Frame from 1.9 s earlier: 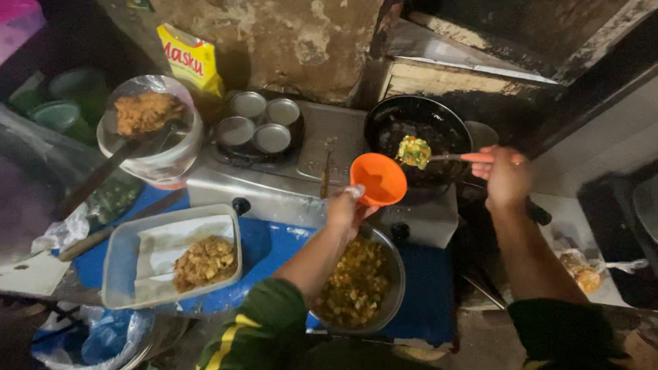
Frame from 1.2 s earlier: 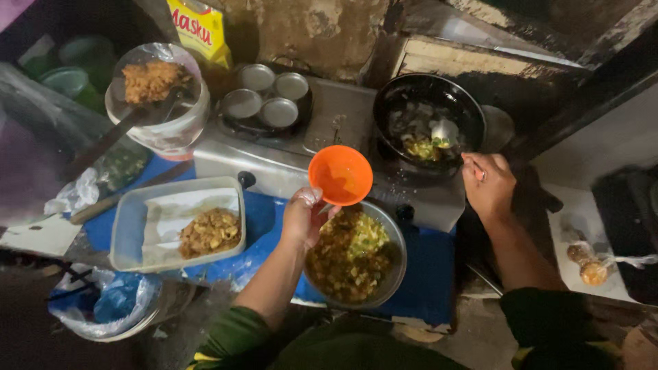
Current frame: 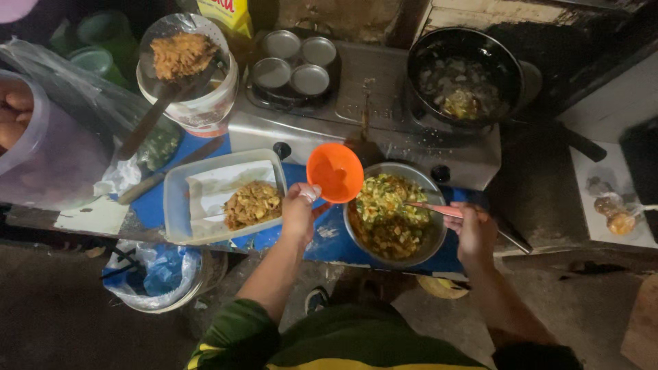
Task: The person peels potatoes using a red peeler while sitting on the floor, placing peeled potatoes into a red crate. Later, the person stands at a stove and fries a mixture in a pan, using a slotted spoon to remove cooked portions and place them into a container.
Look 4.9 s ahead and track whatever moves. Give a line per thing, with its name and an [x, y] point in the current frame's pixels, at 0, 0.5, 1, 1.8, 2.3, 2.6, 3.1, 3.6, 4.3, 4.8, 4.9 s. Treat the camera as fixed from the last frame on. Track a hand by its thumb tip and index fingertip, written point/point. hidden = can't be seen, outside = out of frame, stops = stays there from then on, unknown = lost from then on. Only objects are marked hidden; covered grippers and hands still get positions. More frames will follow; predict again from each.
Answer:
orange plastic cup: [335, 173] [388, 169] [451, 100] [401, 129] [375, 152] [361, 168] [360, 179] [435, 150] [466, 116] [402, 136] [396, 140]
metal ladle with orange handle: [432, 208] [469, 165] [535, 60] [507, 57] [460, 181] [432, 221] [447, 211] [505, 148] [562, 89] [562, 90] [547, 104]
left hand: [315, 189]/[313, 192] [371, 181]/[371, 179] [437, 106]/[432, 107] [381, 145]/[381, 144] [353, 166]/[353, 168] [341, 181]/[339, 182] [345, 196]/[346, 192] [415, 157]/[417, 157] [445, 126]/[445, 127] [384, 153]/[383, 151] [377, 158]/[375, 158]
right hand: [463, 206]/[454, 204] [512, 155]/[500, 157] [583, 44]/[569, 49] [509, 66]/[508, 65] [480, 205]/[470, 191] [459, 222]/[447, 220] [491, 209]/[480, 208] [553, 138]/[538, 138] [588, 86]/[579, 85] [596, 94]/[584, 90] [591, 108]/[572, 111]

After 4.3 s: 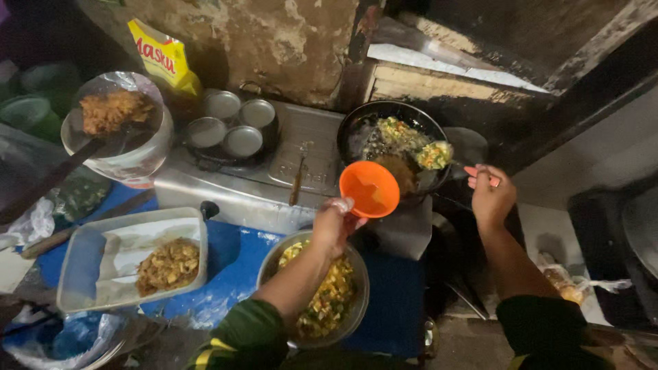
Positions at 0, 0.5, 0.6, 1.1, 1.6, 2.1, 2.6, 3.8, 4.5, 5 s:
orange plastic cup: [369, 190] [303, 209] [295, 213] [263, 250] [250, 256] [251, 251] [251, 247] [333, 192] [288, 209] [287, 227]
metal ladle with orange handle: [463, 168] [462, 169] [445, 183] [327, 325] [337, 318] [340, 301] [343, 294] [382, 150] [353, 153] [356, 211]
left hand: [349, 199]/[350, 200] [282, 226]/[283, 224] [273, 231]/[274, 230] [239, 264]/[238, 265] [228, 272]/[225, 272] [231, 267]/[229, 268] [233, 267]/[231, 266] [316, 204]/[318, 203] [268, 222]/[271, 219] [267, 241]/[263, 243]
right hand: [483, 167]/[478, 165] [491, 175]/[481, 171] [482, 192]/[466, 192] [346, 333]/[346, 326] [373, 326]/[367, 322] [359, 303]/[356, 299] [375, 295]/[368, 293] [408, 142]/[400, 141] [358, 178]/[353, 171] [394, 230]/[382, 229]

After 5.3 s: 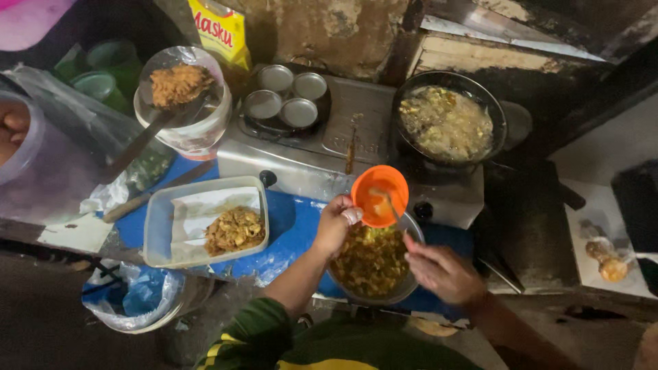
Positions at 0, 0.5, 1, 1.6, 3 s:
orange plastic cup: [379, 195] [383, 200] [363, 203] [305, 205] hidden
metal ladle with orange handle: [401, 226] [405, 241] [405, 267] [399, 274] hidden
left hand: [357, 211]/[356, 209] [367, 225]/[360, 218] [352, 221]/[342, 206] [298, 225]/[294, 210] outside
right hand: [412, 269]/[406, 247] [419, 287]/[411, 272] [417, 315]/[410, 292] [390, 332]/[392, 311] outside

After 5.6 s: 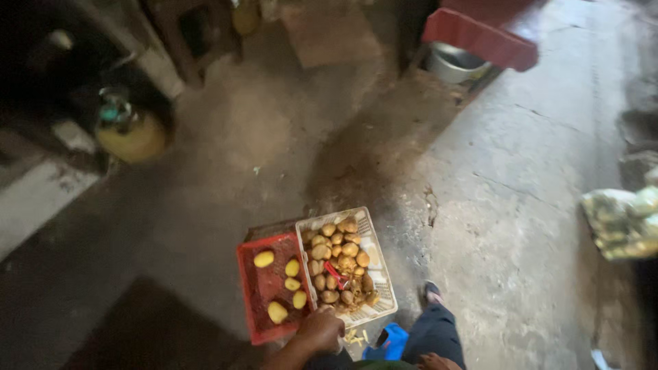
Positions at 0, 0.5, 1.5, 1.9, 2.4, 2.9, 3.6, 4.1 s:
red vegetable peeler: [335, 274] [335, 274] [309, 276] [335, 285] [345, 209] [345, 190] [317, 190] [317, 190]
oval potato: hidden hidden hidden [291, 277] [296, 232] [309, 226] [291, 219] [289, 218]
left hand: [335, 346]/[341, 337] outside [288, 286]/[287, 279] [292, 278]/[284, 273] [282, 223]/[290, 222] [295, 213]/[308, 213] [272, 214]/[288, 208] [271, 216]/[285, 208]
right hand: outside outside [295, 294]/[304, 275] [315, 288]/[319, 282] [323, 217]/[321, 219] [315, 204]/[318, 202] [273, 220]/[287, 195] [277, 218]/[288, 191]

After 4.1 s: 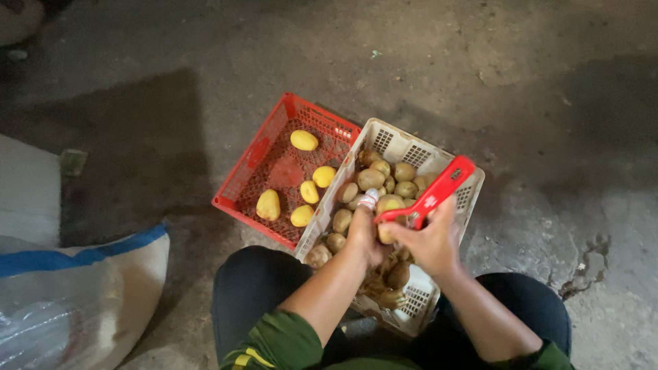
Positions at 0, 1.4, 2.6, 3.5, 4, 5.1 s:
red vegetable peeler: [431, 196] [460, 170] [435, 193] [435, 199] [439, 188] [447, 190]
oval potato: [390, 217] [405, 227] [394, 214] [394, 214] stops
left hand: [370, 197]/[395, 201] [384, 200]/[401, 210] [374, 200]/[394, 200] [374, 190]/[394, 196] stops
right hand: [388, 220]/[429, 195] [412, 184]/[454, 175] [392, 219]/[433, 193] [391, 222]/[433, 190] [392, 211]/[433, 186] [400, 214]/[446, 189]

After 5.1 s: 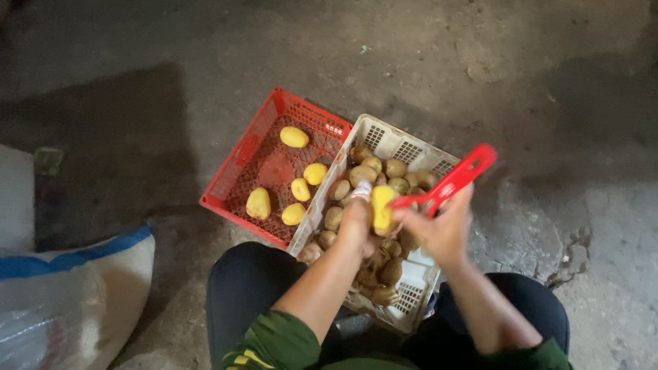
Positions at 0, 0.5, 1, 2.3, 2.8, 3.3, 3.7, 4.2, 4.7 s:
red vegetable peeler: [445, 186] [451, 173] [421, 186] [459, 160] [433, 170] [440, 170] [439, 169] [453, 172] [449, 166]
oval potato: [385, 209] [382, 205] [378, 201] [406, 222] [383, 208] [386, 212] [389, 216] stops
left hand: [366, 182]/[385, 190] [363, 180]/[380, 184] [360, 180]/[375, 184] [379, 191]/[393, 194] [377, 185]/[391, 190] [376, 192]/[400, 199] [380, 201]/[389, 191] [399, 229]/[394, 193] [401, 235]/[401, 208]
right hand: [397, 210]/[442, 183] [411, 186]/[442, 169] [386, 213]/[419, 183] [412, 170]/[450, 161] [391, 187]/[428, 171] [406, 182]/[429, 169] [407, 190]/[428, 169] [415, 194]/[445, 165] [414, 183]/[435, 164]

